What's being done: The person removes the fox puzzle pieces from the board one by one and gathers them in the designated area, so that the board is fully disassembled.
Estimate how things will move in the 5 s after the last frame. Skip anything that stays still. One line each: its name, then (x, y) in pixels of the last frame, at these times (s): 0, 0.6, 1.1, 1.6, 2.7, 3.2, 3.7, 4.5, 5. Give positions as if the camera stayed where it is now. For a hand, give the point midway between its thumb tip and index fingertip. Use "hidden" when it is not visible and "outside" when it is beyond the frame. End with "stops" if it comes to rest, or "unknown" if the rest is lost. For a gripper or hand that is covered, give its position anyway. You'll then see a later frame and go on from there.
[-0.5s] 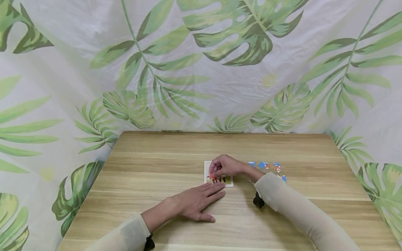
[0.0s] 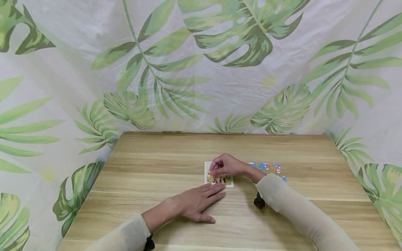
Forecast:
yellow and orange corner puzzle piece: (211, 177) (217, 173) (227, 173) (240, 176) (256, 187) (257, 189) stops
right hand: (205, 173) (211, 168) (221, 168) (233, 170) (249, 181) (249, 184) (249, 184) (242, 179) (228, 172)

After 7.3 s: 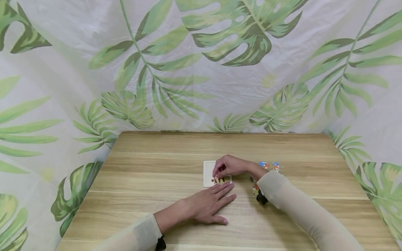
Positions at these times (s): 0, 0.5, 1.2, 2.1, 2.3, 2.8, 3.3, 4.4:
puzzle piece with dark fox legs: (218, 180) (218, 181) (219, 175) (239, 176) (245, 178) (256, 181) (266, 187) (270, 191)
right hand: (208, 176) (208, 177) (210, 171) (229, 172) (235, 173) (246, 177) (256, 183) (260, 187)

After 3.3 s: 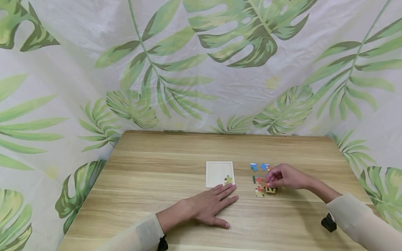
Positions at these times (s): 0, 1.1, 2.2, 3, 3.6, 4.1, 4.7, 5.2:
right hand: (259, 184) (263, 189) (251, 183) (227, 176) (221, 177) stops

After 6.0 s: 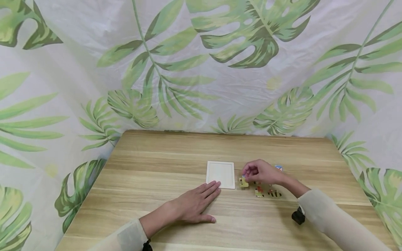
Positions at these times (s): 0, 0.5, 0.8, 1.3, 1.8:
yellow-green corner puzzle piece: (244, 183) (261, 186) (271, 189) (285, 193) hidden
right hand: (236, 177) (252, 181) (262, 183) (275, 187) unknown

